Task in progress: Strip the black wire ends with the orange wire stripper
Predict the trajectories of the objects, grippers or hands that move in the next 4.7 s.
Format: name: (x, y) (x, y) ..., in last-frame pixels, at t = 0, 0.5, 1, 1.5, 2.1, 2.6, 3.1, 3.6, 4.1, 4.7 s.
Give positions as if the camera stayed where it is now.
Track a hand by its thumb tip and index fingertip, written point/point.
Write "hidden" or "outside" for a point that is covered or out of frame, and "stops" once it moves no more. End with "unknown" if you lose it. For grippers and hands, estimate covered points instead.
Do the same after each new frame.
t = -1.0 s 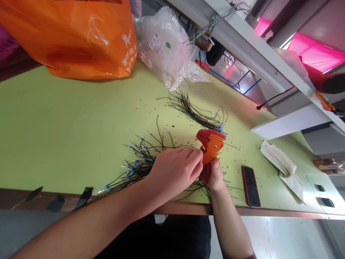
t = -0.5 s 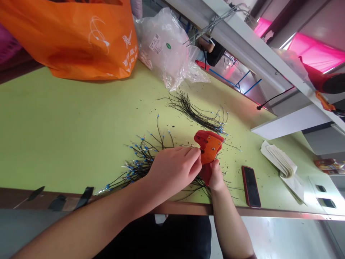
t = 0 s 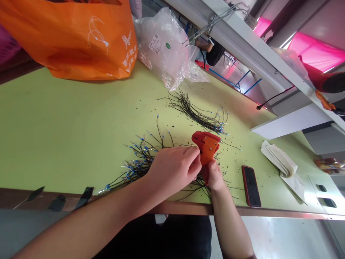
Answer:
orange wire stripper: (207, 150) (206, 149) (226, 147) (227, 150) (268, 157) (263, 155) (260, 154) (249, 149) (245, 152) (247, 160)
black wire with blue tip: (195, 150) (192, 157) (192, 158) (200, 157) hidden hidden hidden hidden hidden hidden
black wire with blue tip: hidden hidden hidden hidden hidden hidden hidden (207, 131) (185, 150) (194, 158)
left hand: (194, 156)/(192, 162) (195, 154)/(193, 159) (197, 155)/(195, 161) (204, 158)/(202, 159) (188, 166)/(184, 165) (208, 124)/(204, 127) unknown
right hand: (212, 160)/(194, 172) (214, 161)/(194, 172) (226, 156)/(208, 163) (210, 157)/(206, 155) (257, 151)/(250, 151) (253, 151)/(245, 150) (251, 151)/(246, 149) (241, 152)/(234, 144) (231, 157)/(228, 151) (228, 161)/(228, 157)

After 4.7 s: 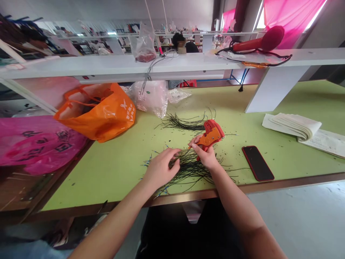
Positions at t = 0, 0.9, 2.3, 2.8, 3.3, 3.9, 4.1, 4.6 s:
orange wire stripper: (210, 138) (239, 131) (227, 129) (217, 130) (193, 141) (204, 137) (201, 138) (201, 137)
black wire with blue tip: hidden hidden hidden (169, 128) (148, 139) (148, 153) (147, 151) (157, 148)
left hand: (178, 159)/(182, 154) (212, 157)/(211, 157) unknown
right hand: (192, 145)/(196, 143) (222, 133)/(224, 134) (215, 131)/(216, 130) (205, 134)/(208, 133) (186, 155)/(183, 147) (193, 147)/(194, 144) (192, 150)/(191, 145) (193, 148)/(191, 146)

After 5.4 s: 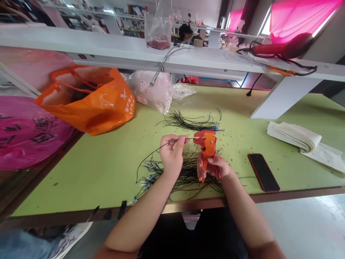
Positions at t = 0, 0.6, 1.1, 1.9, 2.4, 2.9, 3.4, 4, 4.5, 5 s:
orange wire stripper: (208, 147) (207, 148) (207, 147) (202, 149) (197, 147) (200, 144) (200, 147) stops
left hand: (184, 137)/(177, 139) (185, 138)/(179, 140) (185, 139)/(179, 140) (181, 135)/(175, 138) (180, 133)/(174, 136) (179, 133)/(172, 136) stops
right hand: (209, 161)/(202, 166) (208, 160)/(201, 166) (208, 158)/(202, 166) (202, 161)/(200, 169) (192, 156)/(189, 165) (198, 150)/(192, 161) (205, 153)/(191, 163) (206, 154)/(193, 164) (203, 157)/(192, 167) (200, 158)/(198, 168)

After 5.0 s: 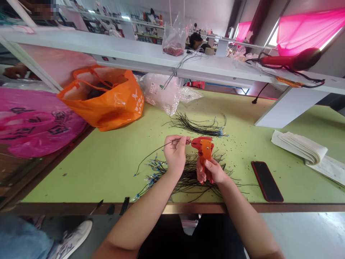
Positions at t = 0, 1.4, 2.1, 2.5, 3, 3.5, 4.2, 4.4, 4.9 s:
orange wire stripper: (205, 152) (248, 142) (211, 150) (213, 149) (215, 147) (212, 145) (212, 146) stops
black wire with blue tip: (160, 147) (125, 141) (175, 168) (175, 174) (179, 174) (173, 157) (175, 172) (177, 175) (178, 176)
left hand: (185, 136)/(180, 138) (151, 124)/(148, 131) (194, 150)/(190, 151) (198, 153)/(192, 151) (199, 151)/(200, 150) (190, 143)/(189, 142) (194, 148)/(194, 145) (197, 150)/(199, 147) (197, 150)/(200, 147)
right hand: (205, 161)/(202, 170) (244, 145)/(232, 155) (210, 160)/(199, 162) (213, 158)/(201, 162) (221, 155)/(203, 160) (203, 149)/(202, 144) (210, 155)/(201, 154) (208, 156)/(201, 154) (208, 157)/(201, 154)

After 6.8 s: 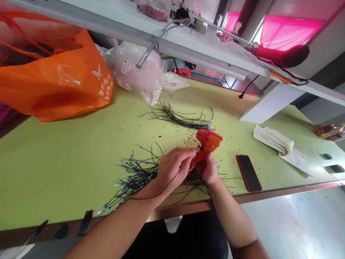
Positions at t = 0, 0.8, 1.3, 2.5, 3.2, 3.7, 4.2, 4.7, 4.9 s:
orange wire stripper: (207, 146) (205, 147) (213, 144) (222, 152) (258, 149) (251, 146) (242, 142) (234, 139) (233, 139)
black wire with blue tip: (168, 185) (167, 184) (165, 182) (168, 169) hidden hidden hidden hidden hidden
black wire with blue tip: hidden hidden hidden hidden hidden hidden hidden (190, 118) (196, 107)
left hand: (191, 155)/(197, 154) (191, 155)/(195, 153) (190, 155)/(191, 152) (190, 155)/(186, 151) (206, 154)/(203, 156) (208, 165)/(212, 190) (183, 127)/(184, 127) (185, 120)/(184, 122) (190, 106)/(190, 106)
right hand: (211, 152)/(196, 166) (206, 153)/(194, 165) (215, 150)/(199, 158) (202, 156)/(204, 144) (245, 148)/(246, 138) (240, 149)/(238, 140) (233, 143)/(231, 135) (227, 141)/(225, 134) (226, 141)/(225, 134)

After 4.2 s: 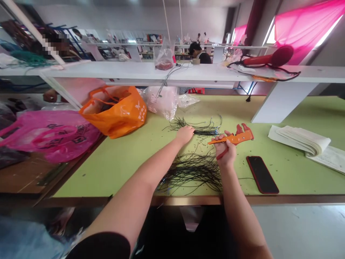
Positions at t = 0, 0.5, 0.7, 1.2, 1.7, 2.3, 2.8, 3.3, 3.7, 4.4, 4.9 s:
orange wire stripper: (236, 138) (230, 137) (230, 137) (226, 138) (221, 139) (210, 141) (209, 143) (209, 146) (214, 142) (213, 141) (210, 143)
black wire with blue tip: hidden (198, 126) (201, 116) (210, 103) (152, 141) (149, 147) (160, 159) (171, 159) (172, 154) (170, 155) (167, 170)
left hand: (193, 134)/(194, 134) (194, 128)/(194, 130) (195, 116)/(197, 116) (199, 105)/(200, 106) (149, 134)/(148, 135) (147, 142)/(148, 145) (159, 157)/(161, 159) (185, 154)/(187, 156) (194, 146)/(195, 147) (191, 151)/(192, 153) (190, 151)/(191, 151)
right hand: (227, 140)/(227, 134) (222, 139)/(222, 134) (223, 139)/(223, 134) (220, 139)/(220, 136) (218, 138)/(218, 137) (204, 146)/(205, 140) (201, 148)/(200, 147) (198, 152)/(197, 151) (204, 146)/(202, 145) (201, 146)/(203, 146) (197, 149)/(198, 149)

